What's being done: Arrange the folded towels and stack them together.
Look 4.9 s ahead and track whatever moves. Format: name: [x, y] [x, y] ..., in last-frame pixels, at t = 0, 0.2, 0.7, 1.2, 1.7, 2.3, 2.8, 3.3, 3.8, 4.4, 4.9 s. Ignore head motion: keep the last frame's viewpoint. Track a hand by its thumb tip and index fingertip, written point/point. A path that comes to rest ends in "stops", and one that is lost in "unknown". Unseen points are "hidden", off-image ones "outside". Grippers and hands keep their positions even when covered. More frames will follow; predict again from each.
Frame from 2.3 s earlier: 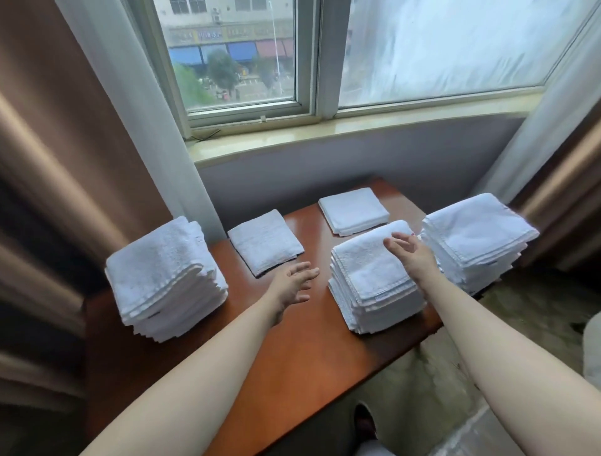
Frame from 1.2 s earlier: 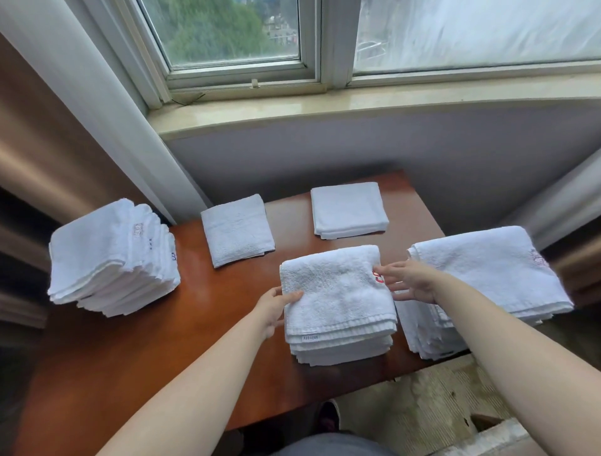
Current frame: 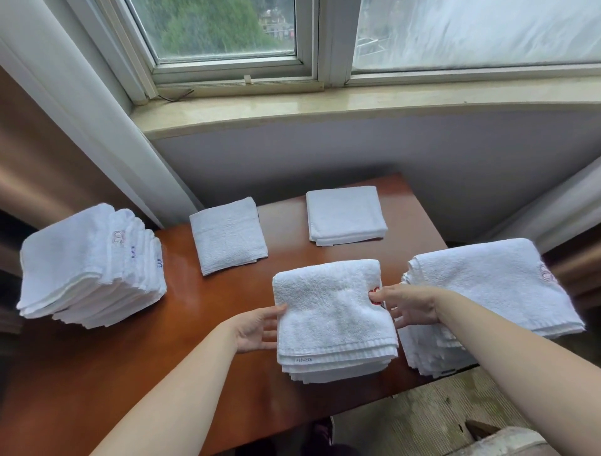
bundle of white towels with red logo: [334, 311] [336, 311] [342, 288] [330, 297] [319, 258] [245, 223] [219, 209] [219, 221] [211, 216] [211, 222] [211, 222]
bundle of plain white towels: [338, 372] [338, 372] [338, 372] [338, 372] [338, 372] [338, 372] [338, 372] [338, 372] [338, 372] [338, 372] [332, 331]
left hand: [292, 308]/[293, 316] [294, 308]/[294, 314] [295, 292]/[299, 294] [284, 299]/[287, 299] [265, 255]/[271, 264] [190, 224]/[202, 233] [177, 215]/[190, 222] [188, 226]/[197, 234] [190, 225]/[177, 223] [281, 289]/[267, 279] [299, 332]/[282, 321]
right hand: [368, 299]/[365, 302] [368, 300]/[365, 302] [375, 268]/[364, 273] [358, 281]/[351, 286] [351, 241]/[342, 256] [276, 202]/[270, 214] [242, 191]/[243, 199] [242, 207]/[248, 219] [257, 206]/[269, 212] [338, 291]/[363, 268] [357, 314]/[362, 313]

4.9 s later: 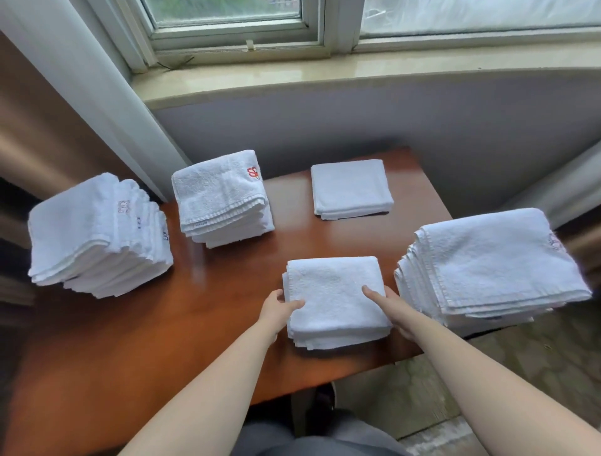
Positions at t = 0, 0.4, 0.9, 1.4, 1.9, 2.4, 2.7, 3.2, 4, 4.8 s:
bundle of plain white towels: [336, 301] [305, 300] [301, 284] [258, 228] [208, 170] [215, 169] [222, 184] [209, 178] [204, 179] [204, 179]
left hand: [303, 302]/[286, 292] [266, 301]/[251, 301] [259, 287]/[265, 288] [200, 239]/[213, 237] [139, 179]/[151, 183] [157, 171]/[166, 174] [170, 187]/[172, 184] [152, 176]/[147, 169] [306, 190]/[311, 191] [432, 234]/[420, 232]
right hand: [361, 283]/[365, 284] [338, 285]/[338, 284] [331, 268]/[325, 274] [292, 203]/[283, 209] [245, 140]/[245, 156] [243, 146]/[244, 156] [249, 164]/[251, 171] [239, 160]/[255, 169] [387, 180]/[385, 191] [547, 200]/[548, 201]

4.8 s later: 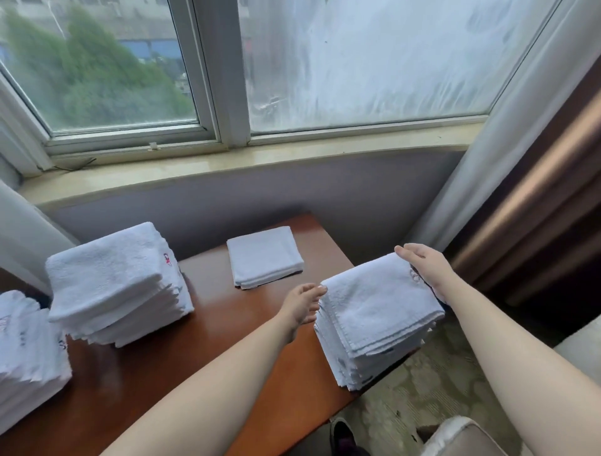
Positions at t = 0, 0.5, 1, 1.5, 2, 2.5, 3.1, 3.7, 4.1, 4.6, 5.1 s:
bundle of white towels with pink logo: [381, 305] [381, 301] [379, 304] [378, 303] [372, 298] [371, 283] [368, 291] [367, 277] [365, 283] [363, 281] [348, 240]
left hand: [326, 288]/[320, 288] [339, 295]/[318, 300] [348, 312]/[336, 321] [344, 312]/[336, 319] [339, 304]/[332, 312] [333, 288]/[329, 295] [339, 298]/[332, 307] [339, 282]/[336, 295] [337, 295]/[330, 308] [336, 292]/[327, 304] [317, 248]/[316, 255]
right hand: [394, 248]/[401, 246] [401, 272]/[393, 276] [407, 278]/[399, 294] [406, 282]/[396, 294] [397, 278]/[386, 286] [397, 265]/[385, 273] [392, 272]/[383, 280] [392, 261]/[381, 274] [390, 272]/[381, 281] [386, 267]/[377, 277] [373, 222]/[360, 233]

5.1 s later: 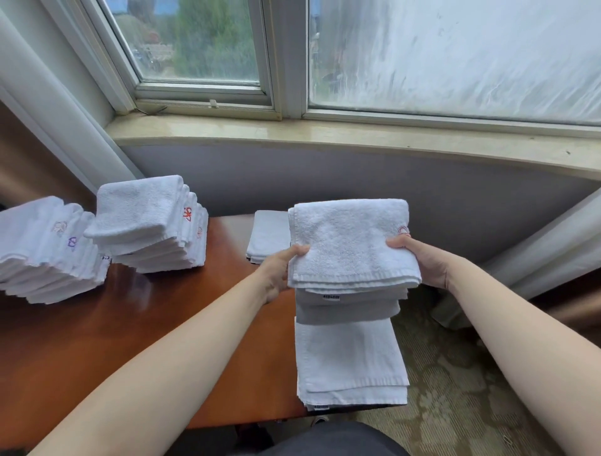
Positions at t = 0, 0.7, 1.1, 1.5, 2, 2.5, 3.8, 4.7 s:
bundle of white towels with pink logo: [352, 252] [273, 187] [268, 185] [275, 198] [275, 195] [277, 204] stops
bundle of hemmed white towels: [349, 362] [349, 362] [349, 362] [349, 362] [349, 362] [349, 362] [347, 353] [294, 235]
left hand: [309, 250]/[311, 256] [246, 192]/[251, 202] [254, 195]/[258, 206] [262, 210]/[255, 219] [260, 213]/[253, 215] [276, 263]/[262, 258] [312, 359]/[310, 357] [249, 237]/[261, 238]
right hand: [383, 243]/[374, 249] [308, 189]/[306, 197] [304, 195]/[304, 203] [308, 212]/[313, 221] [307, 204]/[317, 217] [335, 244]/[354, 252] [376, 342]/[374, 349] [322, 224]/[317, 230]

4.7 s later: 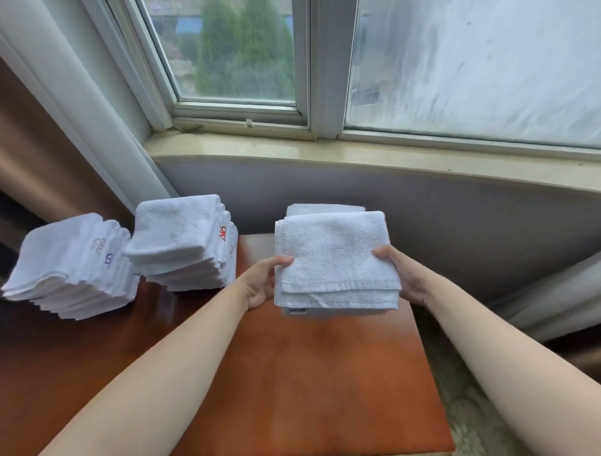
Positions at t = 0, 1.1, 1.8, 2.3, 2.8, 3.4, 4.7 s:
bundle of white towels with pink logo: [326, 209] [326, 209] [314, 238] [314, 240] [316, 250] [316, 262] [316, 269]
bundle of hemmed white towels: [336, 260] [325, 213] [326, 218] [326, 214] [324, 218] [322, 226] [320, 227]
left hand: [295, 263]/[302, 262] [295, 208]/[294, 219] [296, 215]/[301, 236] [297, 210]/[305, 229] [293, 214]/[297, 234] [291, 225]/[288, 230] [306, 239]/[307, 213]
right hand: [371, 252]/[361, 256] [348, 201]/[351, 217] [349, 211]/[341, 234] [350, 208]/[340, 227] [348, 211]/[338, 231] [345, 220]/[354, 222] [335, 235]/[344, 205]

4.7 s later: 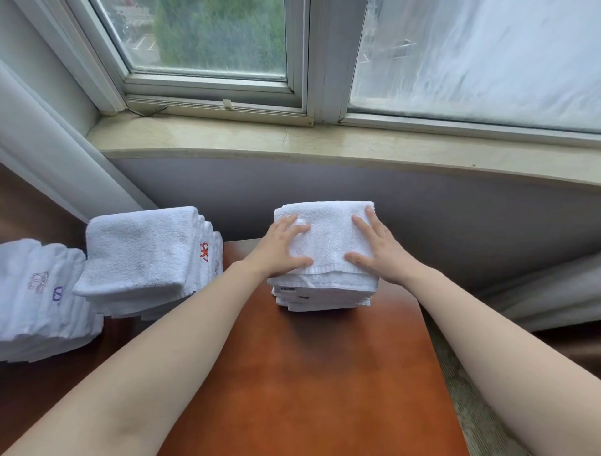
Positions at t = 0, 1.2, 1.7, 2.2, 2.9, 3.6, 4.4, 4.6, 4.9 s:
bundle of plain white towels: [139, 254] [139, 254] [139, 254] [139, 254] [139, 254] [132, 257] [141, 257] [141, 257] [150, 260]
bundle of white towels with pink logo: [323, 297] [312, 299] [274, 302] [271, 303] [253, 303] stops
bundle of hemmed white towels: [325, 244] [304, 248] [262, 250] [250, 250] stops
flat folded white towel: [322, 307] [316, 309] [285, 309] [282, 308] [269, 312] stops
left hand: [310, 260]/[308, 226] [271, 265]/[275, 269] [228, 282]/[212, 280] [236, 285]/[235, 267] [93, 317]/[95, 306] [94, 264]/[94, 273] [113, 265]/[95, 244] [118, 267]/[123, 227] [131, 283]/[137, 232]
right hand: [346, 256]/[354, 216] [333, 248]/[326, 258] [292, 249]/[289, 257] [277, 245]/[279, 256] [223, 256]/[234, 234] [165, 252]/[183, 243] [185, 259]/[193, 230] [170, 258]/[163, 222] [178, 283]/[177, 225]

